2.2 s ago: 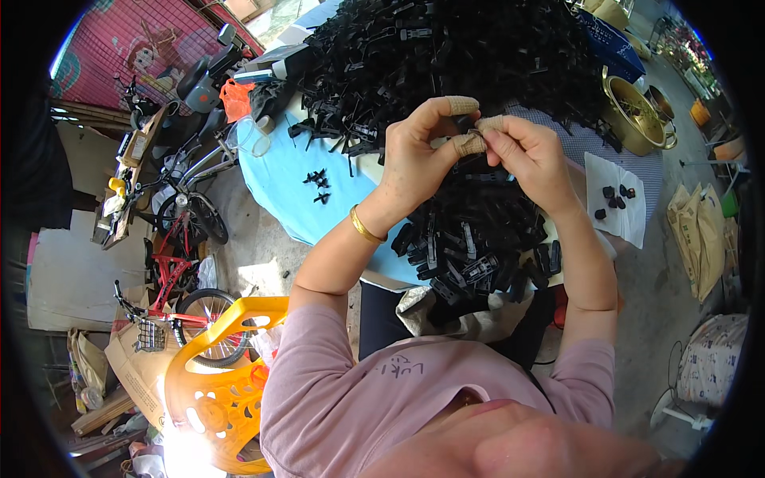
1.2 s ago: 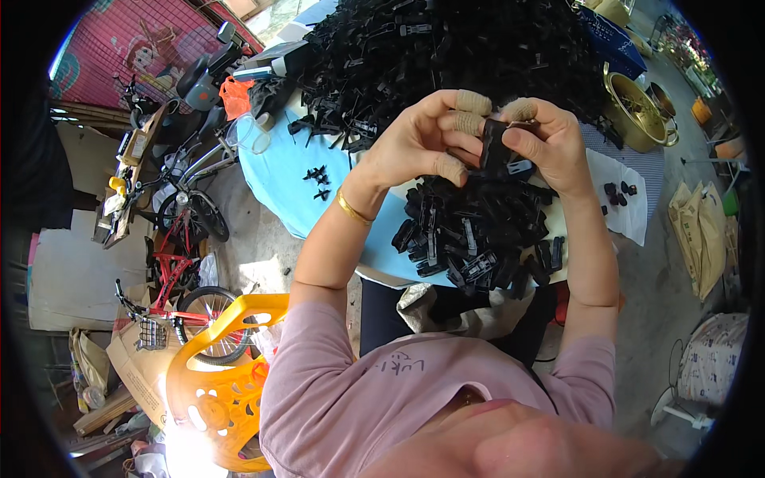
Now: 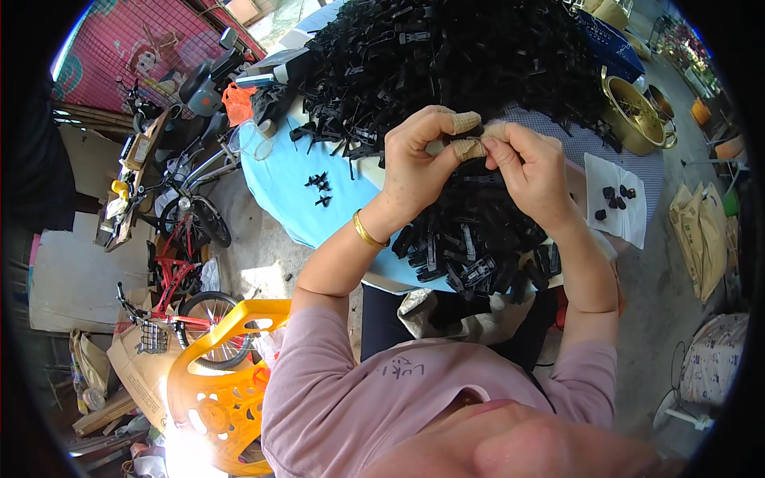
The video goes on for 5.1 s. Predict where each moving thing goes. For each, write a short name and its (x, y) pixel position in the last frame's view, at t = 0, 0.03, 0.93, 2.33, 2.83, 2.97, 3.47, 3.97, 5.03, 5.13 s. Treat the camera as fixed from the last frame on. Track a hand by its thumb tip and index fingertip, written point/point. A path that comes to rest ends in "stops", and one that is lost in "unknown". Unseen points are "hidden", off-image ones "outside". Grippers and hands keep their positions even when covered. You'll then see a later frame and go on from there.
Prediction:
black plastic clip: (471, 133) (471, 132) (470, 220) stops
small metal trimming blade: (479, 139) (480, 138) (496, 115) (476, 129) (478, 132) (478, 125) (512, 147) (484, 127) (479, 135) (481, 136)
left hand: (472, 147)/(469, 124) (472, 147)/(469, 125) (464, 168)/(472, 157) (469, 138)/(462, 114) (470, 138)/(468, 123) (471, 133)/(464, 107) (454, 114)/(469, 99) (481, 145)/(479, 105) (480, 145)/(478, 113) (481, 144)/(477, 116)
right hand: (491, 138)/(488, 139) (491, 139)/(488, 139) (505, 113)/(498, 111) (490, 129)/(485, 129) (485, 132)/(478, 137) (485, 130)/(481, 128) (492, 153)/(500, 140) (500, 122)/(493, 123) (491, 136)/(477, 132) (490, 138)/(476, 134)

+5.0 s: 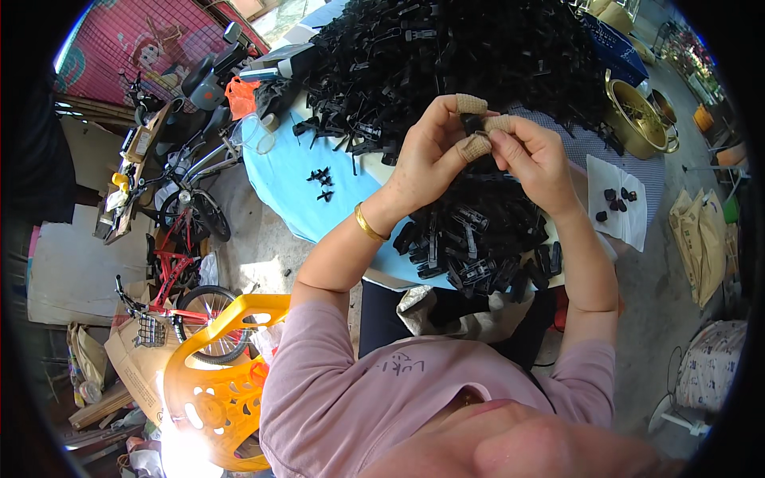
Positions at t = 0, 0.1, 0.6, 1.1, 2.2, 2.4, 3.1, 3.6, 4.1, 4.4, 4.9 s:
black plastic clip: hidden hidden hidden hidden (465, 113) (474, 118) (478, 123) (482, 135) (469, 121) (471, 129) hidden
small metal trimming blade: (484, 133) (485, 134) (486, 137) (487, 140) (492, 125) (482, 125) (483, 133) (516, 133) (485, 129) (488, 127) (492, 122)
left hand: (485, 143)/(483, 111) (485, 142)/(482, 114) (493, 197)/(505, 142) (386, 122)/(377, 112) (480, 143)/(465, 90) (481, 142)/(465, 104) (480, 138)/(471, 121) (470, 120)/(482, 102) (484, 140)/(477, 110) (484, 142)/(473, 123) (470, 163)/(479, 123)
right hand: (496, 134)/(481, 130) (494, 136)/(481, 131) (523, 145)/(509, 153) (501, 136)/(492, 136) (503, 128)/(496, 122) (494, 127)/(489, 127) (487, 132)/(480, 139) (494, 139)/(501, 129) (495, 131)/(483, 128) (490, 135)/(479, 136) (530, 105)/(515, 113)

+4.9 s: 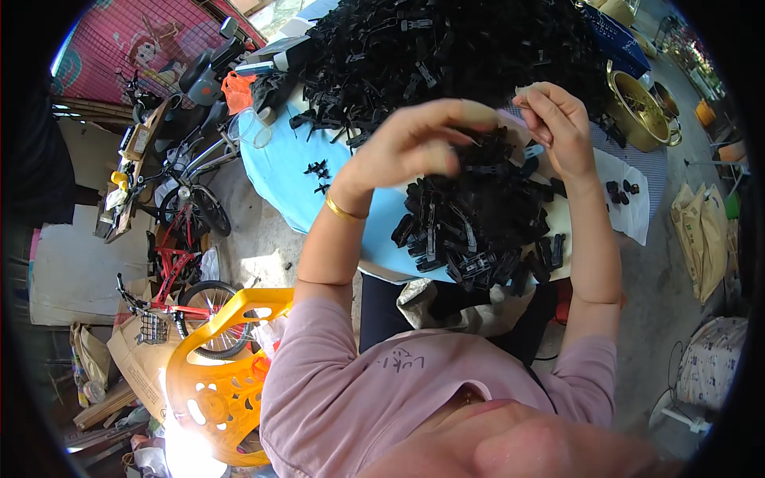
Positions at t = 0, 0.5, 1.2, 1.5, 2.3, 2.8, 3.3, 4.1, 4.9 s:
black plastic clip: hidden hidden (483, 127) (473, 105) (478, 100) (483, 125) (467, 113) hidden hidden
small metal trimming blade: (491, 112) (496, 108) (518, 122) (488, 110) (501, 111) (508, 117) (479, 120) hidden (489, 138)
left hand: (468, 154)/(477, 113) (465, 134)/(477, 125) (473, 127)/(479, 125) (475, 120)/(470, 107) (469, 110)/(466, 83) (472, 121)/(479, 93) (481, 132)/(473, 98) (483, 202)/(499, 155) (463, 110)/(450, 90)
right hand: (529, 95)/(514, 103) (504, 102)/(498, 104) (491, 134)/(482, 108) (496, 114)/(490, 102) (490, 118)/(490, 111) (489, 125)/(496, 115) (491, 119)/(479, 121) (534, 108)/(522, 117) (470, 159)/(476, 133)

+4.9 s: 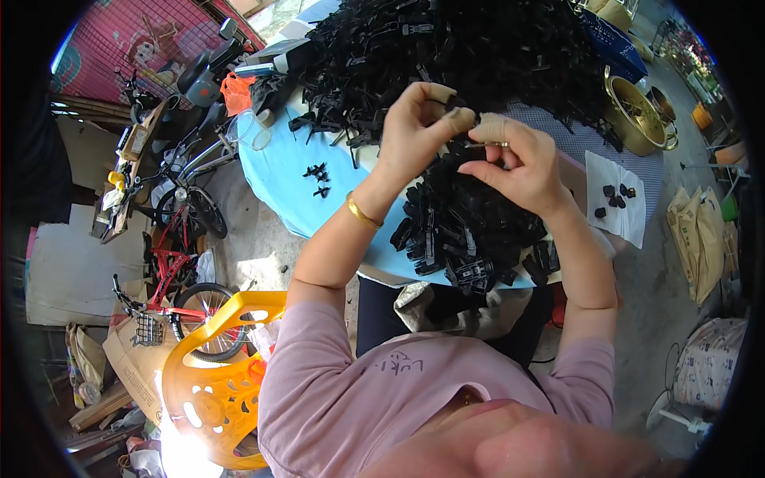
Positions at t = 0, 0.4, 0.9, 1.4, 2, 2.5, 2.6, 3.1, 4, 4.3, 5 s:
black plastic clip: (461, 110) (482, 126) (477, 115) (478, 106) (488, 135) (466, 118) (470, 120) hidden hidden hidden hidden
black plastic clip: hidden hidden hidden hidden hidden hidden hidden hidden (458, 117) (486, 126) (475, 129)
small metal trimming blade: (490, 143) (515, 126) (482, 124) (495, 124) (511, 125) (480, 126) (481, 126) (486, 128) (496, 132) (520, 116) (505, 127)
left hand: (465, 115)/(452, 94) (487, 145)/(478, 98) (479, 134)/(470, 109) (469, 116)/(469, 94) (492, 157)/(495, 104) (483, 137)/(477, 107) (485, 137)/(479, 112) (501, 210)/(515, 170) (450, 104)/(441, 106) (475, 133)/(463, 128) (485, 155)/(491, 113)
right hand: (471, 163)/(478, 138) (488, 133)/(498, 123) (493, 123)/(486, 124) (492, 126)/(490, 119) (488, 133)/(497, 124) (492, 126)/(478, 123) (490, 129)/(478, 126) (541, 119)/(529, 127) (482, 146)/(487, 121) (502, 125)/(503, 106) (494, 134)/(489, 120)

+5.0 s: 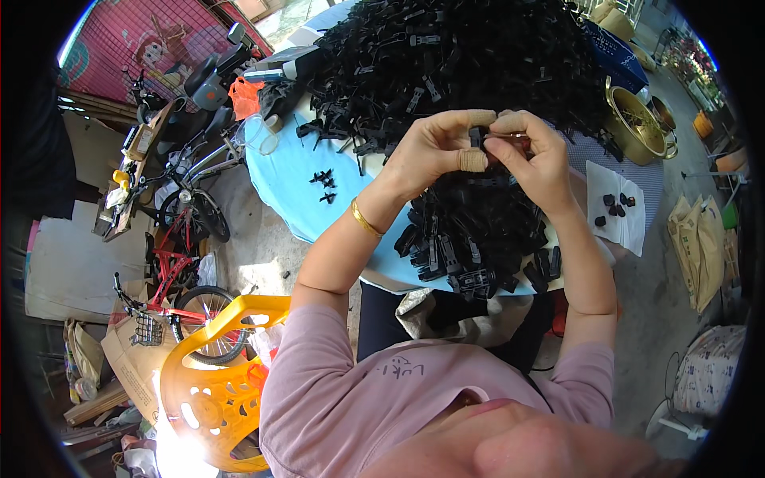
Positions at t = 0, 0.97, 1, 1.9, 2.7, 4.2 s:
black plastic clip: (477, 139) (471, 132) (473, 138) (487, 145) (483, 136) (481, 123)
left hand: (486, 164)/(492, 123) (486, 150)/(470, 98) (487, 156)/(473, 99) (484, 157)/(477, 148) (481, 147)/(480, 128) (481, 141)/(472, 101)

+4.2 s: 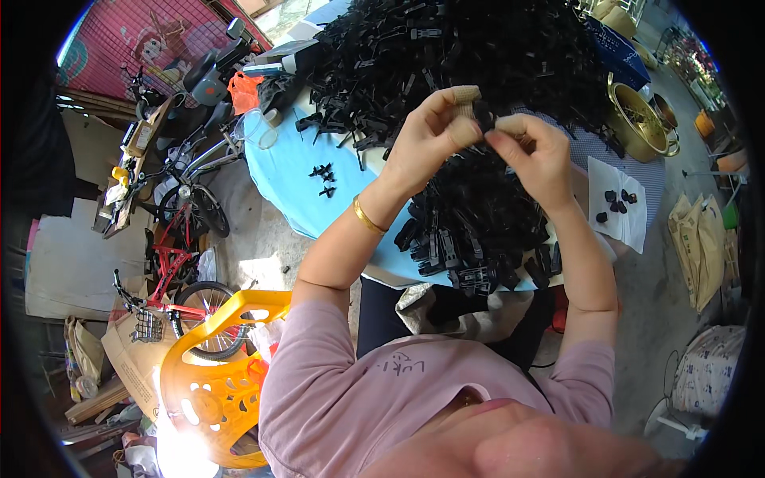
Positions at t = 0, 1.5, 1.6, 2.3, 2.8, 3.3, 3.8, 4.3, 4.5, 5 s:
black plastic clip: (483, 116) (472, 121) (478, 126) (473, 119) (474, 131) hidden hidden hidden hidden hidden
black plastic clip: hidden hidden hidden hidden hidden hidden (444, 79) (488, 146) (480, 139) (474, 124)
small metal trimming blade: hidden (515, 131) (515, 131) (484, 128) (484, 132) hidden hidden hidden hidden hidden
left hand: (483, 134)/(473, 94) (454, 103)/(471, 88) (463, 111)/(477, 96) (486, 139)/(479, 108) (486, 141)/(479, 118) (471, 154)/(466, 121) (434, 92)/(430, 80) (480, 159)/(495, 118) (488, 168)/(499, 117) (488, 144)/(478, 116)
right hand: (488, 143)/(494, 137) (496, 139)/(499, 121) (496, 139)/(500, 122) (496, 127)/(485, 127) (492, 131)/(482, 133) (522, 109)/(509, 112) (504, 113)/(502, 96) (500, 138)/(494, 124) (496, 139)/(490, 131) (492, 134)/(481, 132)

